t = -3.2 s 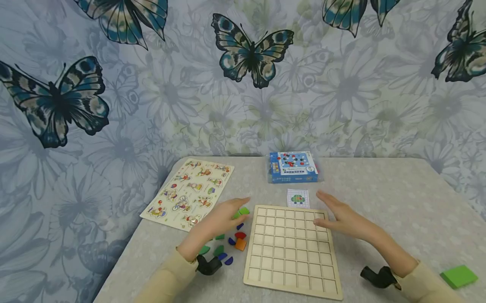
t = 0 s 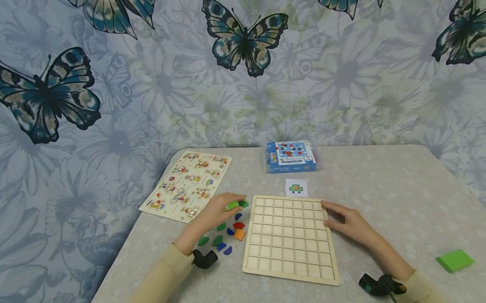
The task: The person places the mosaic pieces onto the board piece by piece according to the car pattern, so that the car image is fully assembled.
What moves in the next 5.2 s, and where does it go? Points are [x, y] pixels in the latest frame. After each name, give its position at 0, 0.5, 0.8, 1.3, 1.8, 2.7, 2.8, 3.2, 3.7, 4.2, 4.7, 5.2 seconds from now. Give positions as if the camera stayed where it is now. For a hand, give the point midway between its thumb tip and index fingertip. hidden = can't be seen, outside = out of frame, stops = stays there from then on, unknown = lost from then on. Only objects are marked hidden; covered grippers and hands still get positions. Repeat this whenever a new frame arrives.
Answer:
dark green quarter-circle tile: [243, 204] [291, 209] [301, 214] [301, 220] stops
light green square tile: [243, 202] [243, 202] [243, 202] [243, 202] [243, 202] [243, 202] [243, 202] [243, 202] [243, 202] [243, 202] [243, 201] [253, 201]
left hand: [239, 204] [286, 207] [296, 213] [297, 220] [297, 222] [243, 191] [241, 193] [239, 197] [241, 201] [240, 201] [240, 200] [249, 201]

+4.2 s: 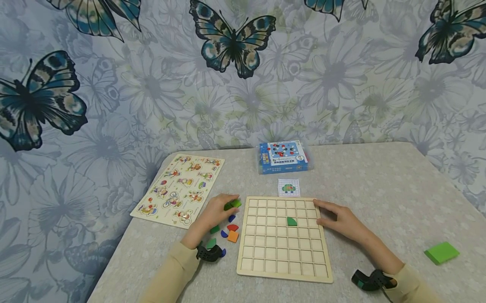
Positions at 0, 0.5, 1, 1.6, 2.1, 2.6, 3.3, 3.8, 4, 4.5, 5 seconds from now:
light green square tile: [236, 203] [236, 203] [246, 202] [274, 212] [281, 219] stops
left hand: [233, 202] [232, 201] [242, 202] [270, 211] [278, 218] [280, 220] [280, 222] [272, 215] [256, 209] [202, 211] [191, 222]

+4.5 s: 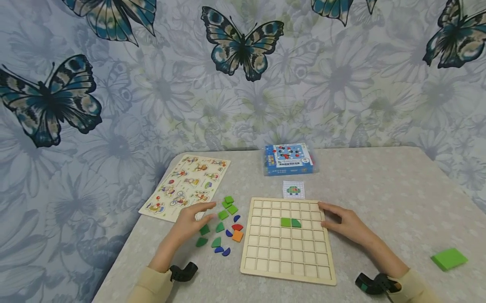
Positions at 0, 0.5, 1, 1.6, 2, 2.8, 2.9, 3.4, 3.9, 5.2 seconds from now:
dark green quarter-circle tile: [201, 226] [201, 226] [203, 225] [204, 225] [204, 226] [207, 213] [212, 207] [252, 203] [276, 213] [277, 221]
left hand: [209, 210] [197, 221] [200, 224] [202, 225] [201, 226] [205, 212] [210, 207] [251, 203] [275, 213] [271, 216]

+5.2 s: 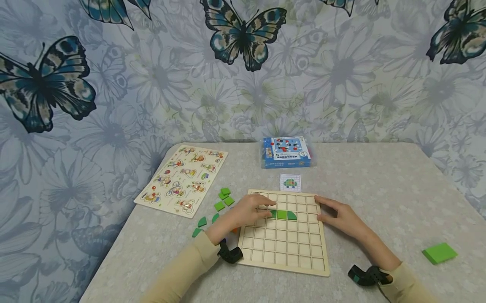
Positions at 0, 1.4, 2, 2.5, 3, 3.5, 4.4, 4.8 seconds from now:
dark green quarter-circle tile: [202, 222] [202, 222] [202, 220] [206, 214] [228, 205] [250, 209] [261, 221] [261, 221]
left hand: [267, 209] [198, 213] [200, 220] [203, 214] [226, 206] [248, 209] [260, 221] [261, 221]

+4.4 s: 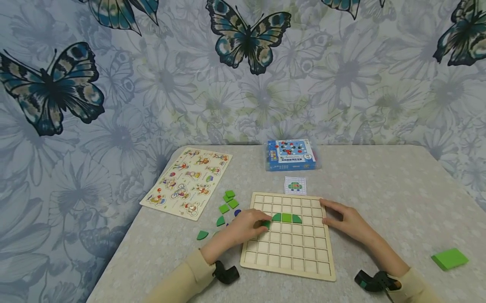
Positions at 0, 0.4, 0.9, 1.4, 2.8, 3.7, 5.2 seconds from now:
light green square tile: [230, 194] [230, 194] [230, 194] [230, 194] [230, 193] [265, 210] [276, 226]
left hand: [264, 223] [266, 224] [254, 210] [232, 193] [226, 191] [260, 209] [272, 226]

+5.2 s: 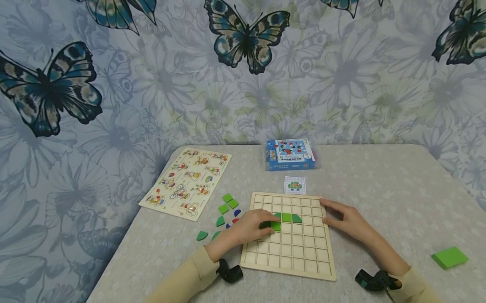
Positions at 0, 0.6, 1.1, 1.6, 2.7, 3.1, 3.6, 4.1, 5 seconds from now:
orange square tile: [238, 230] [238, 230] [238, 230] [239, 230] [246, 220] [274, 218] [286, 222] [287, 225] [286, 227]
left hand: [272, 226] [266, 219] [235, 220] [234, 229] [240, 219] [269, 218] [282, 222] [283, 226] [262, 219]

